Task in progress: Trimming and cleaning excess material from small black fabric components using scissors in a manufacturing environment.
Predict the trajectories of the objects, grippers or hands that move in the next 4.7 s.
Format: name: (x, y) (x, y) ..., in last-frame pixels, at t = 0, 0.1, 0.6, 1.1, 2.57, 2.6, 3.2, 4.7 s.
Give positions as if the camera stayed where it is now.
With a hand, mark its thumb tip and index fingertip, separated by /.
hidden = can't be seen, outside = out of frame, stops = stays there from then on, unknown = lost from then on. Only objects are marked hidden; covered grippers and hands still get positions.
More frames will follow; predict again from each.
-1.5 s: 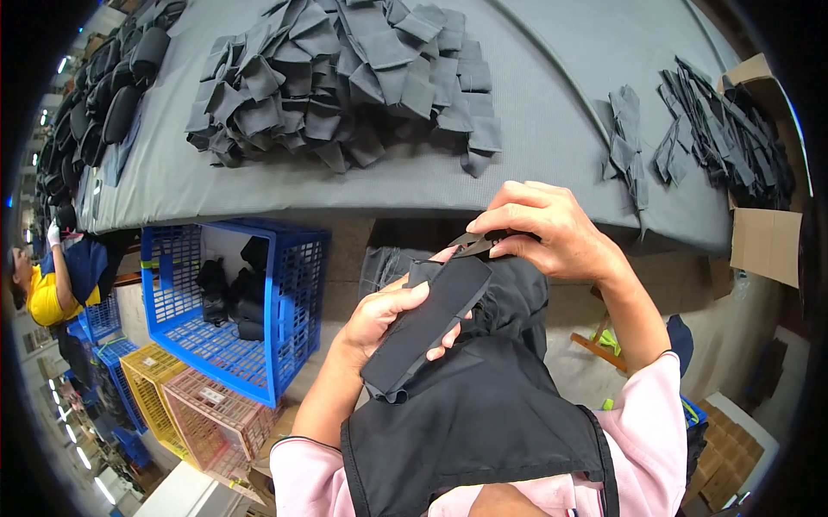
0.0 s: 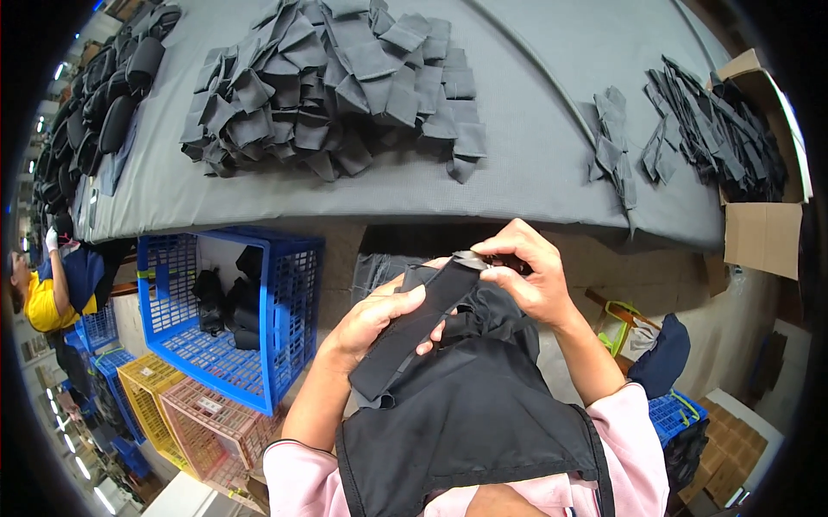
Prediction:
dark gray fabric strip: (414, 328) (418, 318) (430, 273) (449, 281) (428, 286) (428, 287) (436, 290) (428, 285)
black thread snips: (489, 262) (492, 251) (493, 253) (510, 216) (454, 270) (455, 270) (450, 272) (463, 287)
left hand: (423, 289)/(447, 262) (430, 291)/(444, 260) (430, 294)/(435, 249) (435, 363)/(393, 232) (441, 286)/(436, 263) (442, 286)/(436, 263) (448, 292)/(444, 267) (436, 288)/(432, 265)
right hand: (485, 269)/(483, 249) (487, 261)/(488, 238) (487, 258)/(493, 237) (485, 226)/(492, 231) (463, 276)/(460, 256) (464, 277)/(460, 257) (462, 278)/(456, 260) (448, 293)/(454, 295)

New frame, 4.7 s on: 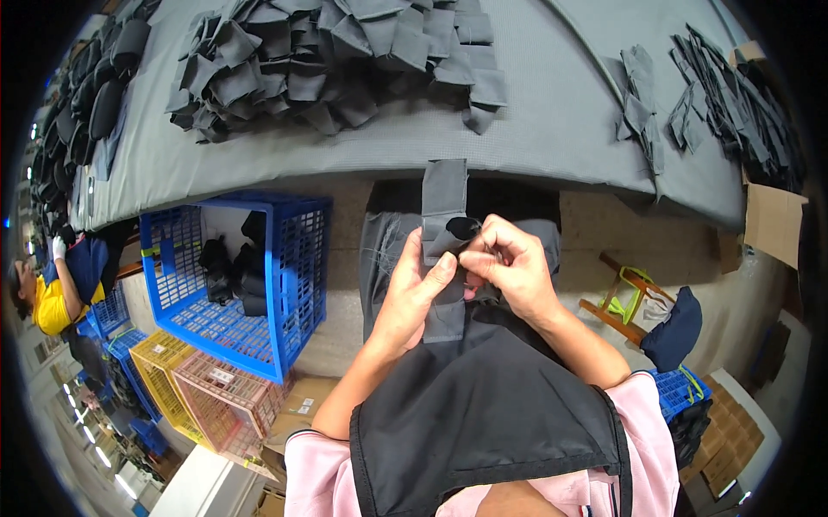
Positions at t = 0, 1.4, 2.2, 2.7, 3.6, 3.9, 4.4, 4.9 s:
dark gray fabric strip: (444, 248) (438, 246) (449, 266) (448, 253) (430, 234) (439, 236) (442, 240) (451, 246)
black thread snips: (484, 251) (481, 259) (469, 265) (496, 248) (500, 306) (504, 226) (489, 222) (475, 224)
left hand: (453, 252)/(448, 226) (437, 246)/(448, 227) (463, 279)/(465, 252) (461, 270)/(463, 242) (440, 236)/(445, 220) (450, 242)/(451, 220) (454, 249)/(456, 224) (461, 257)/(458, 232)
right hand: (466, 258)/(473, 260) (483, 266)/(488, 249) (480, 272)/(475, 251) (499, 260)/(502, 236) (475, 297)/(464, 288) (494, 232)/(501, 200) (495, 227)/(493, 203) (485, 236)/(486, 212)

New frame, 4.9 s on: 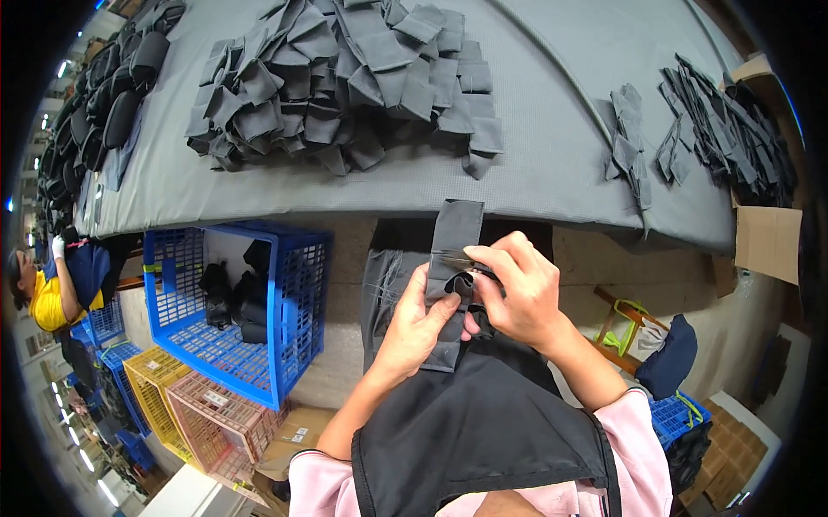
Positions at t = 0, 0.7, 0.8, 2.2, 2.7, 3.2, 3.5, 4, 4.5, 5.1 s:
dark gray fabric strip: (449, 283) (446, 287) (446, 291) (397, 241) (380, 239) (388, 234) (395, 237) (396, 240) (395, 237) (402, 242)
black thread snips: (471, 264) (457, 267) (457, 268) (486, 313) (468, 323) (451, 315) (451, 318) (456, 327) (436, 330) (442, 328)
left hand: (458, 293)/(456, 271) (456, 301)/(453, 272) (457, 303)/(455, 274) (393, 237)/(403, 225) (371, 227)/(380, 210) (384, 219)/(390, 205) (390, 221)/(398, 209) (390, 225)/(400, 214) (389, 222)/(397, 210) (391, 220)/(405, 214)
right hand: (480, 274)/(481, 253) (471, 276)/(462, 254) (476, 273)/(467, 256) (483, 311)/(484, 306) (460, 331)/(465, 309) (459, 326)/(456, 306) (459, 327)/(458, 309) (461, 337)/(460, 320) (446, 338)/(444, 319) (453, 335)/(450, 322)

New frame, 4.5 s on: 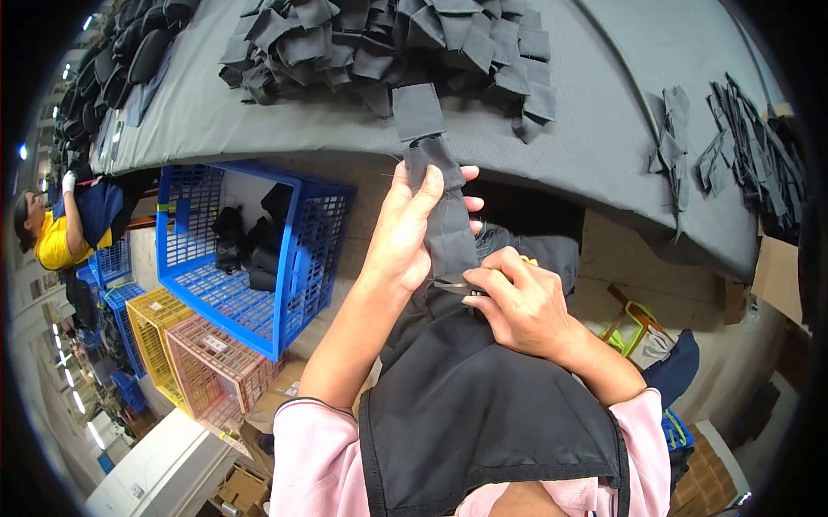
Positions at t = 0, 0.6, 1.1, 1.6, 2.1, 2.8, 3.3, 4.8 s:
dark gray fabric strip: (437, 184) (442, 191) (438, 187) (441, 180) (436, 172) (444, 177) (455, 187) (477, 237)
black thread snips: (466, 290) (473, 289) (491, 293) (469, 314) (508, 258) (502, 265) (497, 268) (504, 249)
left hand: (435, 165)/(442, 157) (436, 165)/(449, 163) (432, 163)/(443, 161) (438, 158)/(439, 155) (433, 164)/(436, 157) (444, 176)/(446, 169) (455, 186)/(458, 179) (469, 240)/(473, 201)
right hand: (474, 300)/(477, 278) (483, 298)/(484, 282) (493, 306)/(495, 283) (482, 299)/(476, 291) (501, 269)/(514, 240) (505, 275)/(509, 251) (504, 280)/(507, 259) (501, 252)/(493, 213)

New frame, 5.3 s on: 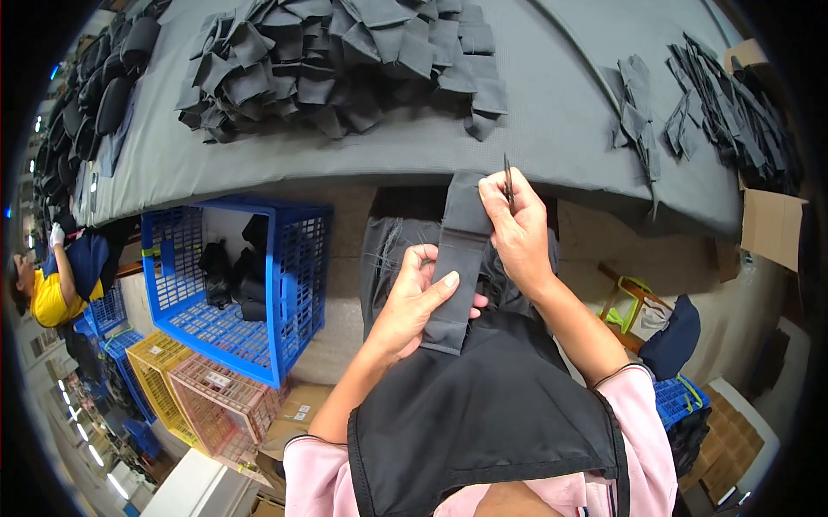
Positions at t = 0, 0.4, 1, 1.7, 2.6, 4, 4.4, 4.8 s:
dark gray fabric strip: (459, 261) (455, 264) (446, 281) (450, 283) (451, 279) (400, 243) (411, 242) (420, 234)
black thread snips: (508, 189) (474, 196) (497, 264) (492, 264) (484, 261) (450, 323) (457, 321) (477, 307)
left hand: (458, 272)/(445, 251) (469, 281)/(443, 275) (450, 272)/(451, 259) (463, 301)/(456, 265) (466, 290)/(455, 269) (370, 193)/(369, 223) (384, 192)/(390, 218) (403, 204)/(396, 215)
right hand: (484, 185)/(487, 202) (453, 205)/(450, 211) (496, 275)/(500, 256) (488, 274)/(498, 255) (481, 266)/(489, 252) (449, 310)/(418, 297) (454, 307)/(421, 299) (450, 307)/(439, 298)

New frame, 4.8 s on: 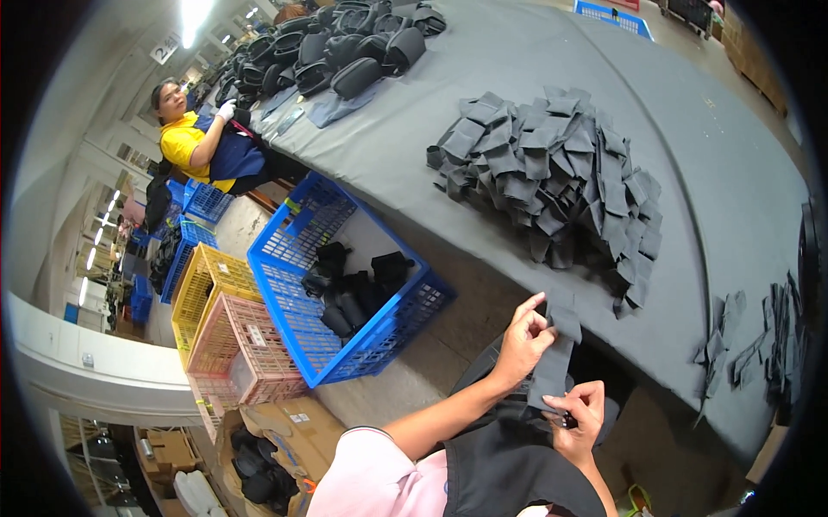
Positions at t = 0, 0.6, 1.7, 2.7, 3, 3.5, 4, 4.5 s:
black thread snips: (563, 417) (574, 393) (587, 365) (598, 376) (586, 380) (578, 380) (573, 380) (567, 378)
left hand: (553, 329)/(544, 334) (567, 346)/(578, 325) (569, 367)/(560, 350) (558, 359)/(567, 348) (561, 362)/(571, 348) (562, 364)/(563, 366) (555, 372)/(546, 372) (556, 374)/(543, 373)
right hand: (544, 411)/(547, 398) (562, 393)/(564, 395) (570, 360)/(574, 356) (586, 379)/(607, 363) (580, 387)/(597, 372) (572, 386)/(587, 373) (573, 390)/(586, 375) (566, 384)/(576, 371)

